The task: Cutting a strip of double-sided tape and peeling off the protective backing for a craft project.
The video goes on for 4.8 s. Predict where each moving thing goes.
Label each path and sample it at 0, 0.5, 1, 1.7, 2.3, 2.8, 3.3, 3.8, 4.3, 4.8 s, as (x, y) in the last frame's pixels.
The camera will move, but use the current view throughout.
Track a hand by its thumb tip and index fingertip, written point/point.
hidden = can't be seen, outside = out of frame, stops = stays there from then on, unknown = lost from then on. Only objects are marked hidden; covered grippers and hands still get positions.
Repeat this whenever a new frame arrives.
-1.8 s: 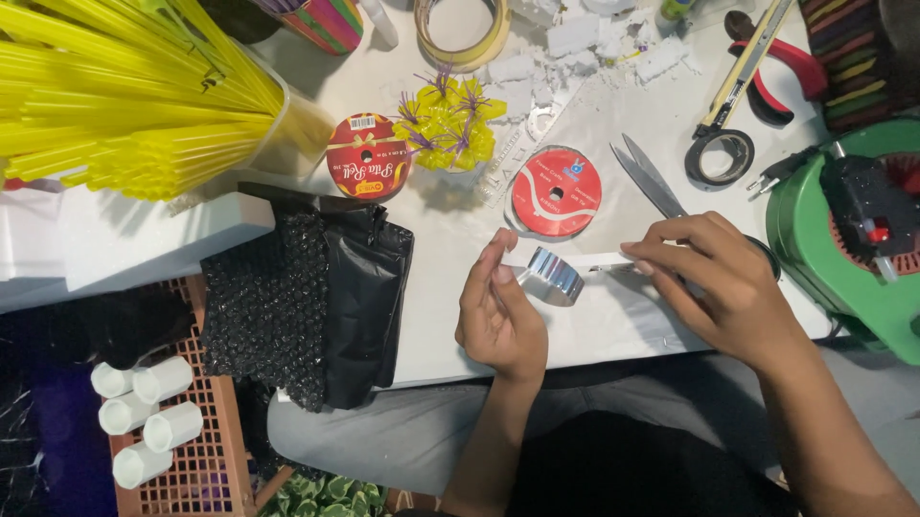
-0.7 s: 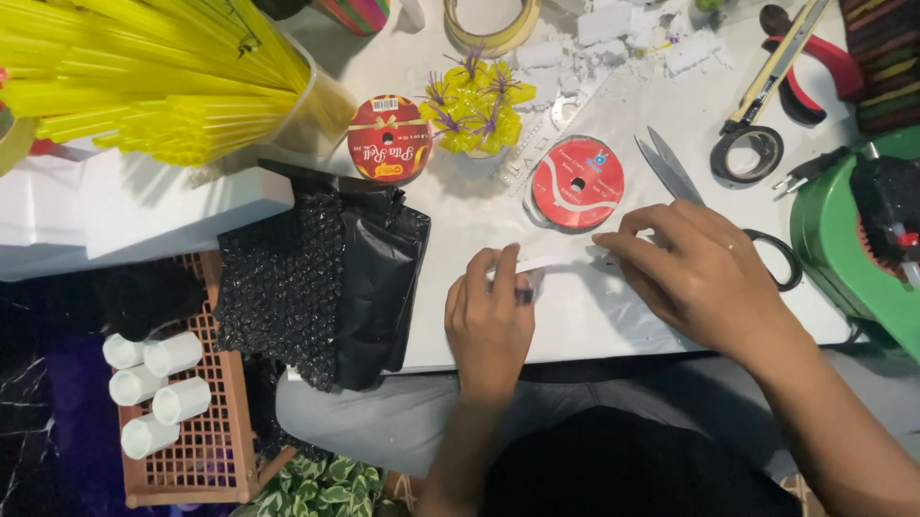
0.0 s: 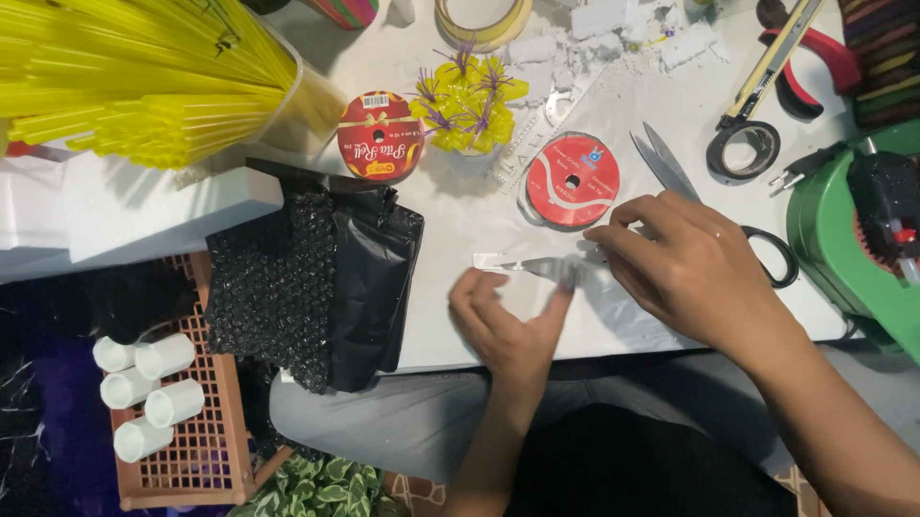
left hand: (569, 268)/(500, 280) (617, 292)/(604, 277) (627, 299)/(607, 263) (623, 300)/(598, 270) (479, 267)/(460, 250) (469, 267)/(471, 264) (465, 271)/(474, 264) (458, 276)/(481, 267) (460, 280)/(490, 266) (467, 277)/(494, 262)
right hand: (606, 248)/(600, 232) (604, 246)/(601, 228) (614, 251)/(609, 230) (608, 263)/(608, 246) (604, 264)/(612, 257) (638, 265)/(600, 260) (613, 265)/(604, 267) (603, 272)/(609, 276) (602, 273)/(614, 283) (611, 272)/(609, 276)

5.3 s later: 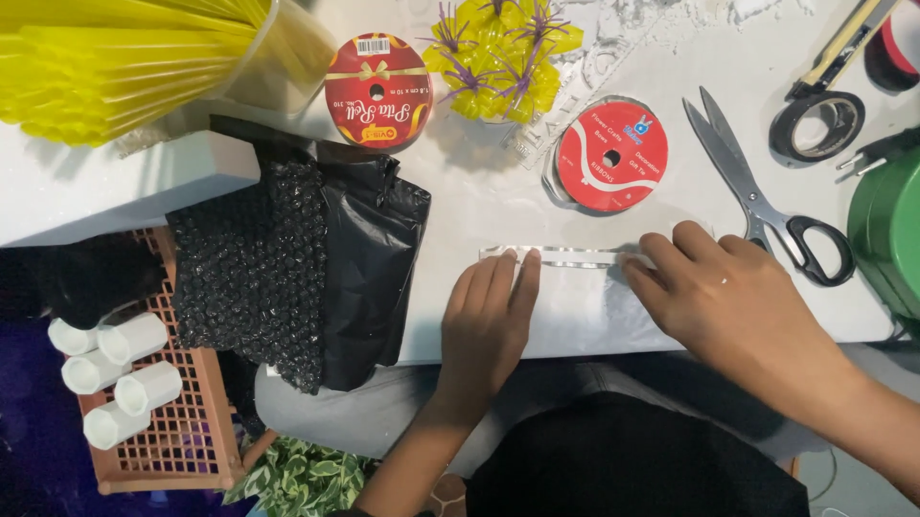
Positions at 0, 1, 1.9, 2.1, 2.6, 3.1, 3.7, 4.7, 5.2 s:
silver ribbon strip with white tape: (569, 258) (589, 254) (594, 258) (598, 259) (601, 261) (616, 256) (657, 242) (666, 269) (661, 277)
roll of white double-sided tape: hidden hidden hidden hidden hidden hidden (658, 395) (553, 330) (548, 345)
black-handled scissors: (759, 207) (759, 207) (759, 207) (759, 207) (759, 207) (759, 207) (759, 207) (700, 460) (687, 448)
left hand: (518, 270)/(533, 254) (535, 270)/(531, 257) (540, 270)/(533, 257) (538, 271)/(535, 255) (538, 270)/(534, 256) (621, 356)/(606, 330) (679, 377)/(693, 390) (574, 349)/(568, 367) (574, 349)/(567, 369)
right hand: (665, 265)/(652, 271) (715, 291)/(691, 245) (776, 283)/(733, 246) (778, 282)/(734, 255) (770, 308)/(744, 266) (756, 331)/(754, 298) (767, 365)/(741, 374) outside (716, 499)/outside

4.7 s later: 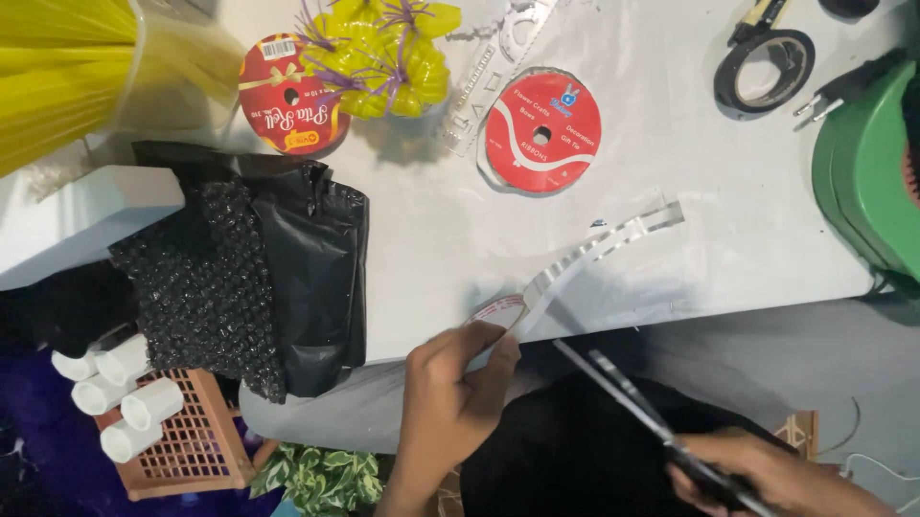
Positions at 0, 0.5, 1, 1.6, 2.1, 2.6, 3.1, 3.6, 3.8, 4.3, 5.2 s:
silver ribbon strip with white tape: (598, 247) (596, 256) (603, 257) (617, 255) (620, 251) (606, 265) (600, 255) (571, 258) (545, 245) (555, 228) (578, 263)
roll of white double-sided tape: (496, 319) (493, 335) (498, 345) (511, 351) (446, 370) (411, 257) stops
black-handled scissors: (664, 435) (639, 428) (617, 411) (593, 386) (593, 379) (594, 394) (606, 389) (736, 382) (680, 309) (608, 268) (608, 268)
left hand: (508, 340)/(506, 358) (508, 340)/(508, 358) (517, 346)/(513, 357) (527, 349)/(518, 383) (471, 354)/(484, 352) (482, 277)/(441, 244) (566, 306)/(547, 289) (540, 296)/(522, 277) (509, 288)/(487, 271) (514, 286)/(485, 261) (529, 299)/(499, 276)
right hand: (684, 496)/(698, 500) (667, 477)/(656, 495) (643, 464)/(650, 477) (611, 436)/(633, 457) (619, 444)/(630, 455) (638, 471)/(629, 451) (659, 476)/(627, 448) (746, 440)/(756, 377) (748, 349)/(753, 277) (700, 291)/(688, 228) (625, 282)/(609, 260)

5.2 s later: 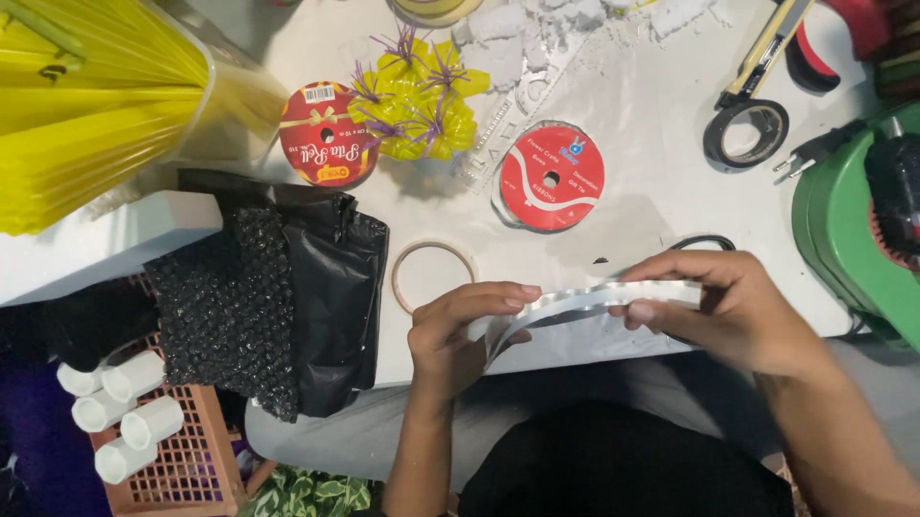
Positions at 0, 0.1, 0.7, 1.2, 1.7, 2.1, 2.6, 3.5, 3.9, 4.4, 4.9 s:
silver ribbon strip with white tape: (586, 296) (590, 295) (576, 321) (585, 321) (583, 344) (578, 346) (581, 338) (575, 342) (573, 334) (570, 314) (574, 310)
left hand: (541, 327)/(516, 305) (546, 331)/(519, 308) (535, 342)/(536, 344) (535, 346)/(522, 344) (541, 362)/(519, 363) (497, 377)/(510, 363) (529, 370)/(518, 369) (485, 354)/(484, 357) (474, 358)/(495, 349) (514, 332)/(485, 329) (508, 324)/(464, 325)
right hand: (629, 314)/(614, 294) (622, 310)/(616, 290) (622, 320)/(627, 301) (651, 311)/(669, 300) (665, 335)/(674, 333) (661, 333)/(679, 315) (675, 317)/(684, 313) (665, 344)/(688, 339) (670, 324)/(686, 318) (670, 294)/(674, 293) (676, 298)/(681, 294)

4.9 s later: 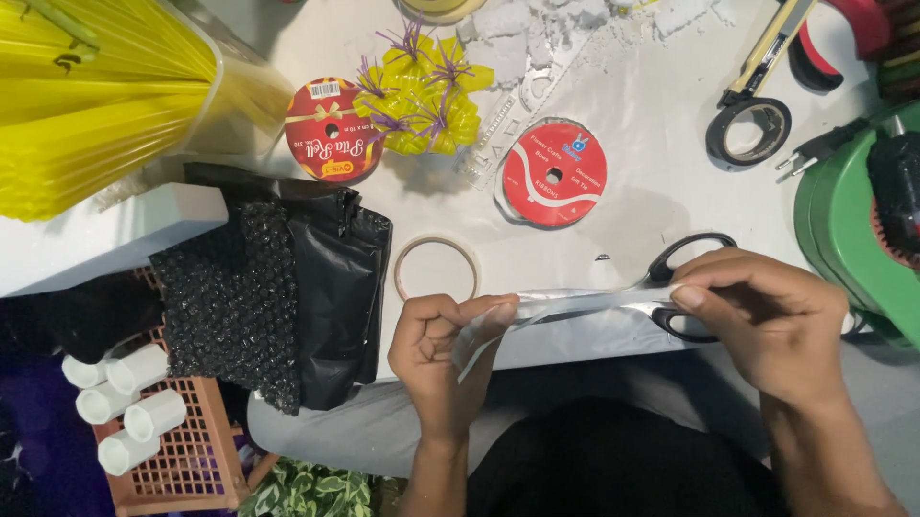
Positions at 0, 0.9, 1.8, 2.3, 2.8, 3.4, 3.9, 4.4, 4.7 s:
silver ribbon strip with white tape: (575, 304) (589, 255) (584, 240) stops
left hand: (509, 318)/(465, 319) (539, 278)/(516, 270) (513, 252)/(495, 253) (494, 258)/(493, 255) (492, 257)/(490, 257) (484, 263)/(489, 257) stops
right hand: (677, 293)/(682, 289) (677, 233)/(680, 240) (679, 224)/(682, 227) (681, 221)/(683, 219) (697, 238)/(653, 223) (679, 238)/(654, 226) (662, 273)/(643, 222) (651, 290)/(656, 218) (650, 292)/(669, 216)

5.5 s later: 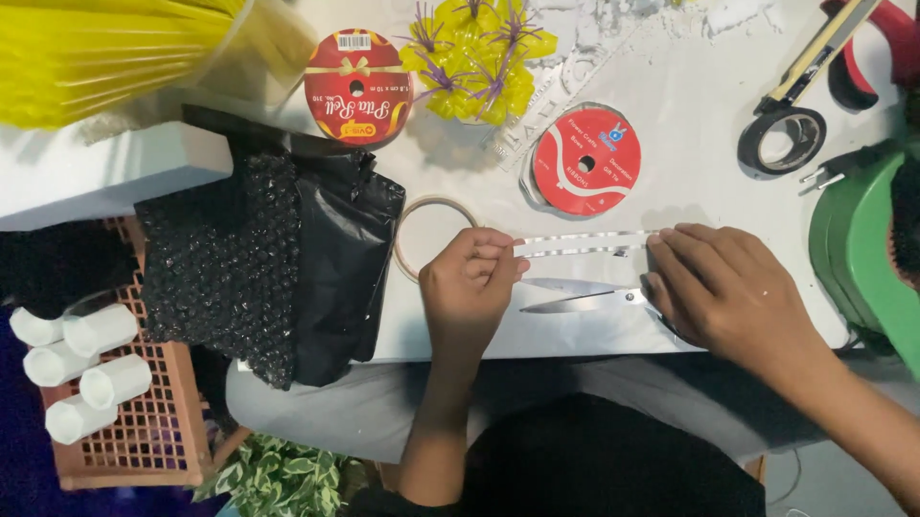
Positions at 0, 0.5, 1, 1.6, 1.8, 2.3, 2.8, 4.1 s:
left hand: (507, 249)/(512, 248) (503, 250)/(507, 249) (499, 255)/(506, 251) (497, 256)/(505, 249) (492, 257)/(505, 250) (492, 258)/(505, 249) (490, 261)/(505, 249) (490, 271)/(503, 255)
right hand: (650, 269)/(655, 247) (659, 275)/(641, 235) (679, 269)/(629, 245) (660, 263)/(619, 249) (659, 268)/(601, 246) (651, 272)/(578, 245) (600, 307)/(548, 250) (580, 299)/(526, 251)

